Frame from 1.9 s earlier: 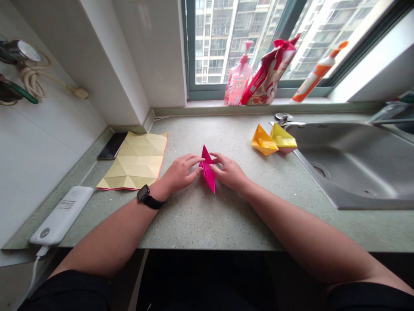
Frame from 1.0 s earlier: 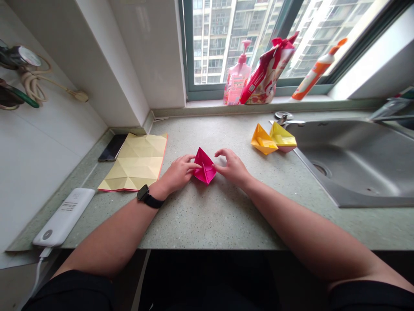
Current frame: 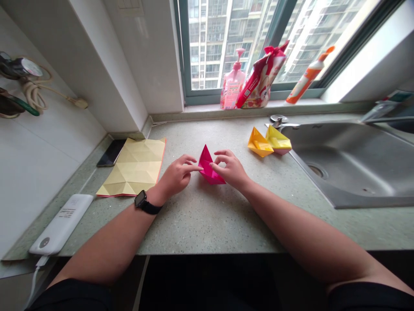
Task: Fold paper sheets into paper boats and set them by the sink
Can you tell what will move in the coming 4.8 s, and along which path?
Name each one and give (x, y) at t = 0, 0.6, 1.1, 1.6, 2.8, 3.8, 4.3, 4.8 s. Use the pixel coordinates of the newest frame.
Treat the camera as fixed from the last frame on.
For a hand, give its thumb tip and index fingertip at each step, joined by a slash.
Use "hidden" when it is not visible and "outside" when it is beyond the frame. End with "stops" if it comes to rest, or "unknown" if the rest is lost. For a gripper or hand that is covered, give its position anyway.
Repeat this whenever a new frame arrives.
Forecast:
magenta paper boat: (208, 167) (211, 157) (226, 145) (286, 105) (268, 134) (272, 140) (268, 140) (266, 138)
left hand: (186, 172)/(203, 171) (199, 173)/(207, 169) (205, 164)/(216, 154) (243, 153)/(249, 149) (249, 149)/(253, 150) (250, 148)/(253, 150) (249, 149)/(254, 151) (251, 151)/(256, 152)
right hand: (209, 164)/(213, 168) (213, 159)/(215, 162) (229, 142)/(230, 147) (295, 100)/(295, 106) (269, 134)/(270, 134) (270, 137)/(273, 137) (269, 138)/(270, 138) (264, 138)/(267, 136)

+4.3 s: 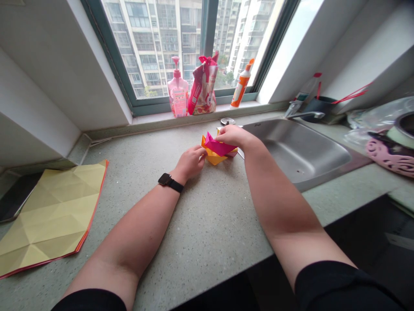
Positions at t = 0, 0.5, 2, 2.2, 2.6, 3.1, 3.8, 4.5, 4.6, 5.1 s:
magenta paper boat: (218, 145) (215, 144) (207, 149) stops
left hand: (203, 157)/(208, 159) (204, 159)/(209, 159) (199, 158)/(202, 159) (200, 158)/(203, 158) (199, 160)/(207, 156) (200, 158)/(204, 156) (191, 141)/(191, 151) (46, 225)/(50, 222) (49, 238)/(51, 234) (77, 247)/(75, 243)
right hand: (218, 143)/(219, 144) (213, 145)/(215, 142) (215, 152)/(216, 149) (215, 152)/(215, 150) (213, 150)/(214, 148) (211, 140)/(217, 144) (204, 125)/(205, 134) (147, 184)/(152, 191) stops

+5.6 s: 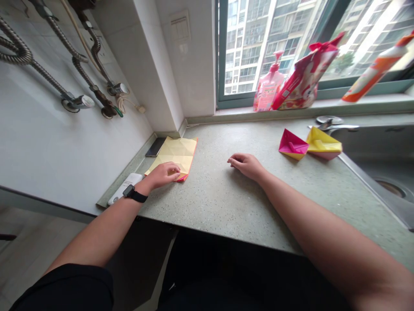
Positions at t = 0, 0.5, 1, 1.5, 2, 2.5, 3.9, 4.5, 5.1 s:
pale yellow paper sheet: (175, 155) (178, 148) (226, 159) (234, 165) (235, 169) (234, 170) (238, 169) (237, 174) (232, 172)
left hand: (180, 175)/(179, 177) (173, 156)/(171, 159) (245, 181)/(239, 185) (260, 215)/(274, 206) (257, 225)/(271, 205) (257, 231)/(272, 209) (250, 174)/(259, 178) (241, 176)/(244, 163) (260, 234)/(287, 226)
right hand: (229, 161)/(229, 166) (230, 159)/(229, 164) (254, 140)/(251, 145) (239, 162)/(235, 161) (238, 162)/(231, 161) (216, 164)/(214, 151) (236, 153)/(234, 145) stops

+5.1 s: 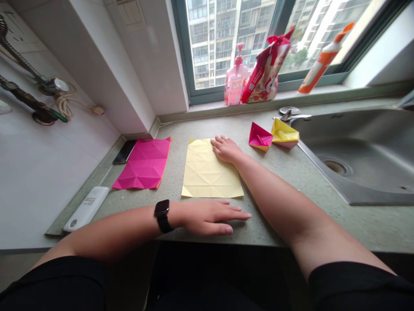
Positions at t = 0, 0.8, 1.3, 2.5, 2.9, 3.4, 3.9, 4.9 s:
pale yellow paper sheet: (210, 168) (210, 167) (209, 168) (201, 164) (204, 165) stops
left hand: (231, 235)/(255, 222) (185, 192)/(191, 193) (183, 181)/(185, 184) (173, 159)/(171, 161) (173, 158)/(171, 147) (200, 170)/(203, 156) (207, 172)/(205, 159) (207, 182)/(206, 160)
right hand: (213, 149)/(210, 141) (212, 154)/(207, 148) (212, 162)/(208, 152) (223, 149)/(224, 154) (224, 149)/(222, 153) (212, 161)/(207, 149) (206, 171)/(202, 159) (207, 185)/(201, 160)

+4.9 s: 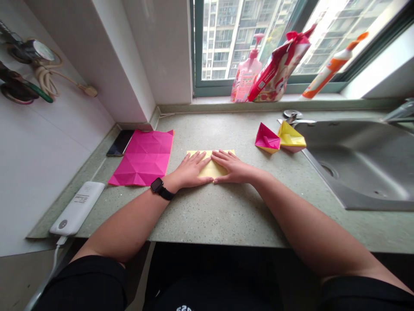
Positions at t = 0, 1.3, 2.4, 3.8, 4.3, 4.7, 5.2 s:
pale yellow paper sheet: (211, 165) (213, 165) (212, 165) (202, 153) (216, 152) (217, 157) (220, 161)
left hand: (213, 180)/(212, 158) (188, 178)/(194, 156) (209, 185)/(211, 173) (204, 165)/(202, 168) (203, 161)/(203, 163) (207, 166)/(203, 167) (201, 168)/(200, 167)
right hand: (213, 184)/(206, 157) (236, 170)/(232, 149) (229, 161)/(229, 148) (223, 168)/(222, 165) (227, 159)/(227, 156) (229, 162)/(230, 163) (232, 170)/(230, 168)

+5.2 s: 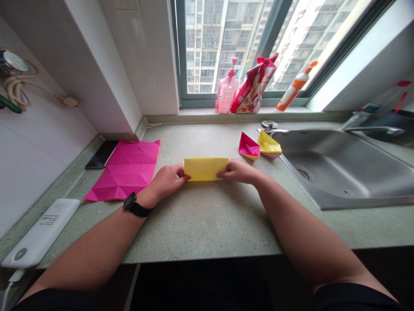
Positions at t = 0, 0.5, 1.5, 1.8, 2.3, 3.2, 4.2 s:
left hand: (188, 177)/(187, 176) (186, 176)/(183, 154) (192, 182)/(203, 182) (196, 187)/(204, 182) (206, 195)/(209, 181) (186, 187)/(184, 193) (189, 180)/(187, 165)
right hand: (218, 178)/(216, 176) (215, 174)/(213, 153) (204, 178)/(204, 165) (203, 179)/(202, 164) (215, 177)/(211, 158) (208, 175)/(207, 161) (208, 176)/(207, 161)

